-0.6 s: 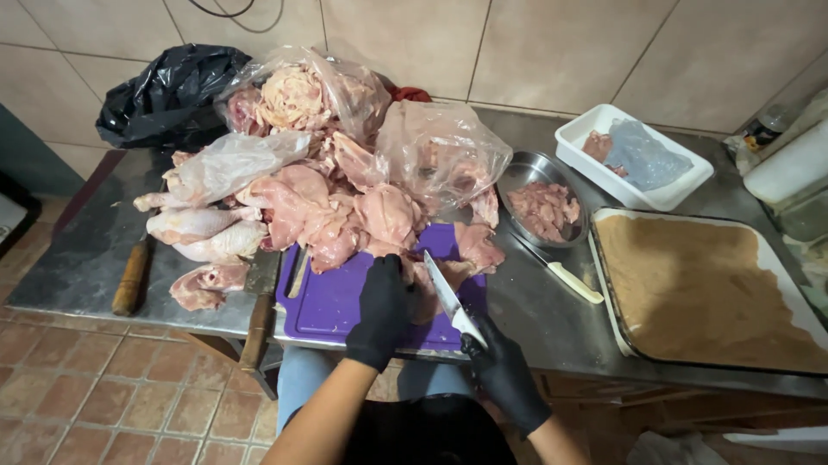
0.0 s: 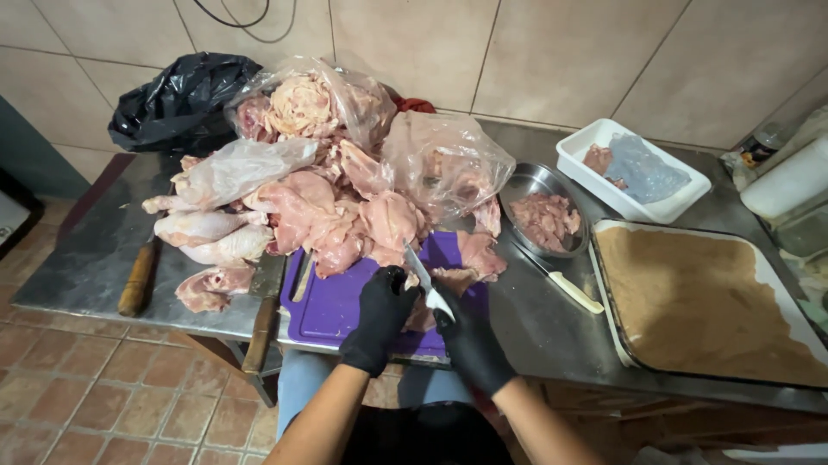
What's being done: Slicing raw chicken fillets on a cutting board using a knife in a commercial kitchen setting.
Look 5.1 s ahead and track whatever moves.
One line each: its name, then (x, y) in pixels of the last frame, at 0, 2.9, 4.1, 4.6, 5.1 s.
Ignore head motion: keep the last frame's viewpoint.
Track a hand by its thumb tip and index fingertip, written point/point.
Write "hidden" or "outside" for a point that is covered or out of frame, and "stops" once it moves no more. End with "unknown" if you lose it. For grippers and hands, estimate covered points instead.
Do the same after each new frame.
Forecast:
white-handled knife: (430, 287) hidden (438, 338) (440, 316) (467, 306)
bone-in raw chicken piece: (433, 291) (439, 287) (427, 304) (421, 306) (414, 315)
left hand: (417, 289)/(406, 285) (465, 273)/(461, 271) (424, 340)/(401, 275) (409, 333)/(399, 273) (407, 335)/(406, 281)

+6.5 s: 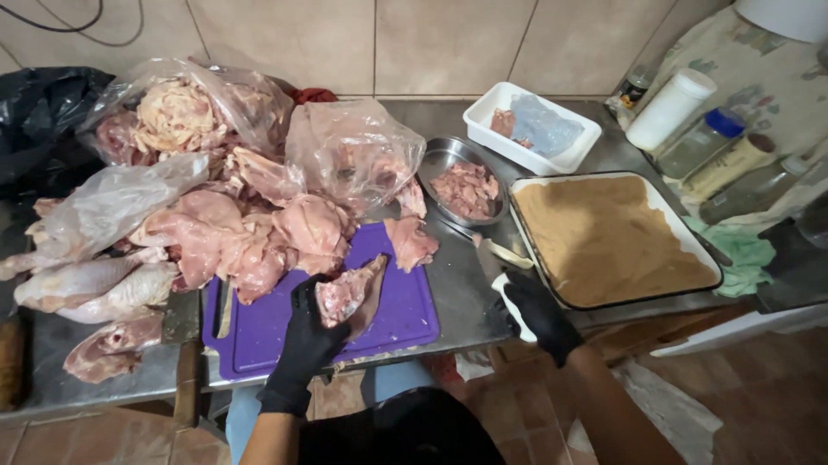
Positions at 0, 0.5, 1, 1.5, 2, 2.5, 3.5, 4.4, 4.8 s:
white-handled knife: (501, 284) (428, 318) (389, 303) (386, 311) (390, 332) (393, 362) (492, 253) (388, 309) (408, 284)
bone-in raw chicken piece: (351, 296) (352, 296) (354, 300) (360, 294) (362, 294) (350, 268) (335, 299) (341, 299) (322, 308)
left hand: (352, 321)/(325, 277) (348, 310)/(328, 275) (350, 303)/(339, 275) (354, 290)/(337, 273) (351, 287)/(335, 276) (343, 290)/(334, 283) (362, 322)/(310, 288) (362, 320)/(319, 292) (324, 329)/(288, 291)
right hand: (497, 281)/(497, 282) (461, 330)/(445, 319) (421, 302)/(390, 306) (421, 310)/(388, 313) (431, 353)/(385, 334) (402, 364)/(385, 339) (501, 284)/(495, 256) (398, 320)/(389, 296) (424, 294)/(418, 271)

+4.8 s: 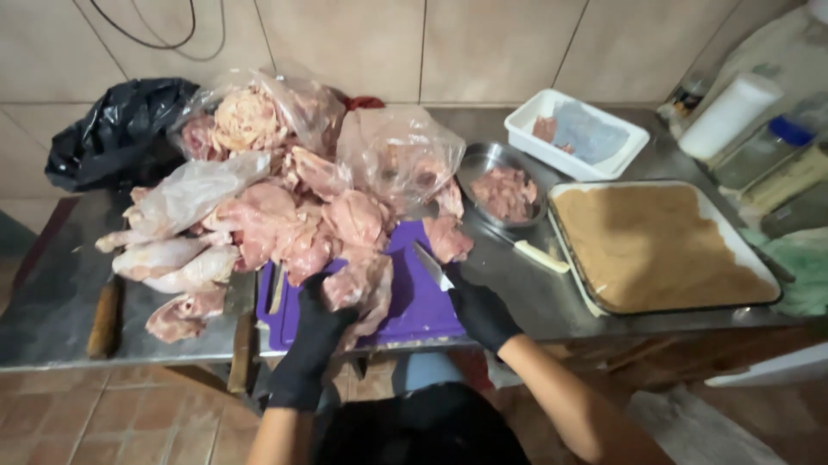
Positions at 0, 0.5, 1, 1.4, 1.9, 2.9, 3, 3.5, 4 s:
white-handled knife: (441, 278) (522, 255) (490, 299) (432, 310) (460, 304) (444, 293) (441, 290) (425, 296) (419, 298)
bone-in raw chicken piece: (361, 289) (380, 292) (379, 274) (371, 274) (391, 274) (378, 282) (375, 288) (364, 291) (365, 291)
left hand: (361, 308)/(331, 273) (384, 314)/(358, 271) (353, 289)/(351, 249) (367, 295)/(358, 298) (366, 283)/(356, 245) (366, 276)/(361, 265) (366, 279)/(364, 275) (358, 279)/(355, 278) (360, 280)/(355, 279)
right hand: (455, 287)/(451, 266) (524, 260)/(518, 269) (502, 317)/(501, 289) (454, 331)/(449, 307) (477, 331)/(473, 299) (460, 316)/(449, 289) (460, 311)/(448, 286) (443, 301)/(432, 296) (446, 312)/(433, 297)

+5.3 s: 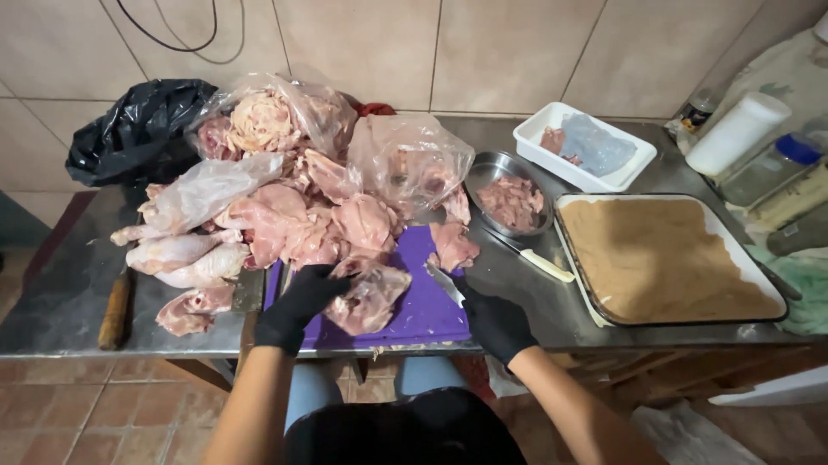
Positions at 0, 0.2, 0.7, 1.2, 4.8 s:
white-handled knife: (453, 292) (460, 295) (453, 287) (479, 262) hidden
bone-in raw chicken piece: (367, 296) (357, 275) (352, 272) (353, 267) hidden
left hand: (358, 285)/(351, 283) (350, 279)/(342, 263) (420, 266)/(425, 251) (435, 254)/(445, 223) (340, 148)/(321, 151)
right hand: (465, 303)/(456, 282) (473, 317)/(462, 290) (478, 320)/(460, 291) (491, 272)/(488, 268) unknown

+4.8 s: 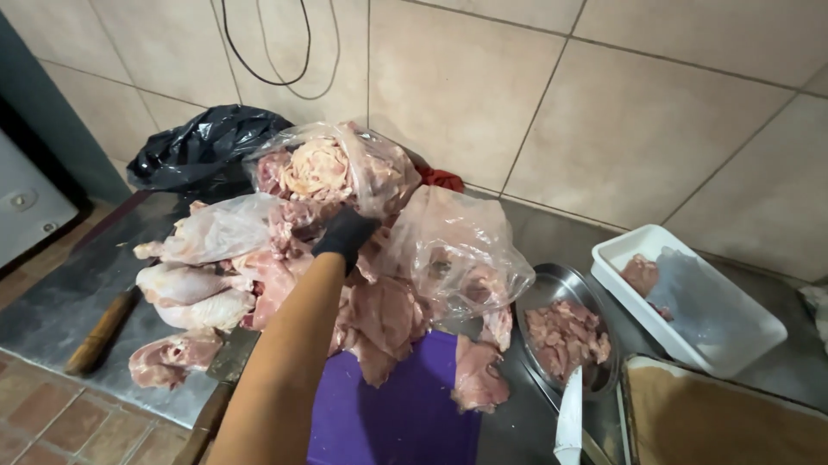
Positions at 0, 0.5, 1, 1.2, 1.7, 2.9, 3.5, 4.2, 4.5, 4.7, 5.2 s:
white-handled knife: hidden hidden (525, 441) (537, 462) (544, 457) outside stops
large wooden-handled knife: (220, 387) (220, 387) (220, 387) (220, 387) (220, 387) (161, 438) outside outside outside outside outside
bone-in raw chicken piece: (300, 221) (295, 222) (322, 222) (319, 219) (314, 168) (399, 394) (399, 394) (415, 427) (417, 429) (415, 426) (417, 434)
left hand: (385, 220)/(367, 216) (358, 229)/(346, 219) (326, 243)/(302, 206) (321, 235)/(293, 218) (295, 188)/(296, 171) (223, 415)/(215, 439) (272, 452)/(264, 410) (404, 452)/(407, 401) (410, 456)/(412, 399) (411, 451)/(411, 404) (414, 456)/(418, 403)

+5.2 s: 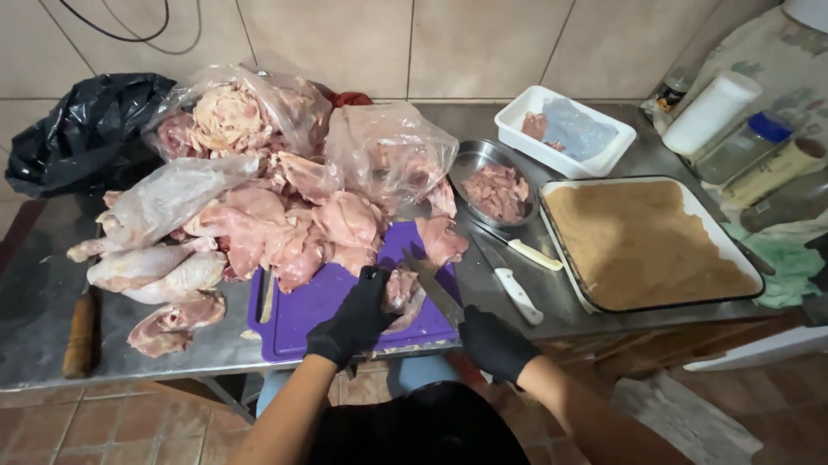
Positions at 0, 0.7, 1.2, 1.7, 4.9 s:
large wooden-handled knife: (448, 306) (425, 278) (442, 302) (452, 293) hidden
bone-in raw chicken piece: (402, 294) (410, 295) (381, 305) (272, 267) (192, 274)
left hand: (406, 309)/(394, 272) (413, 312)/(405, 273) (377, 313)/(380, 264) (267, 299)/(245, 251) (315, 167)/(316, 157)
right hand: (463, 322)/(465, 313) (441, 318)/(446, 301) (446, 352)/(441, 293) (468, 331)/(472, 311) unknown

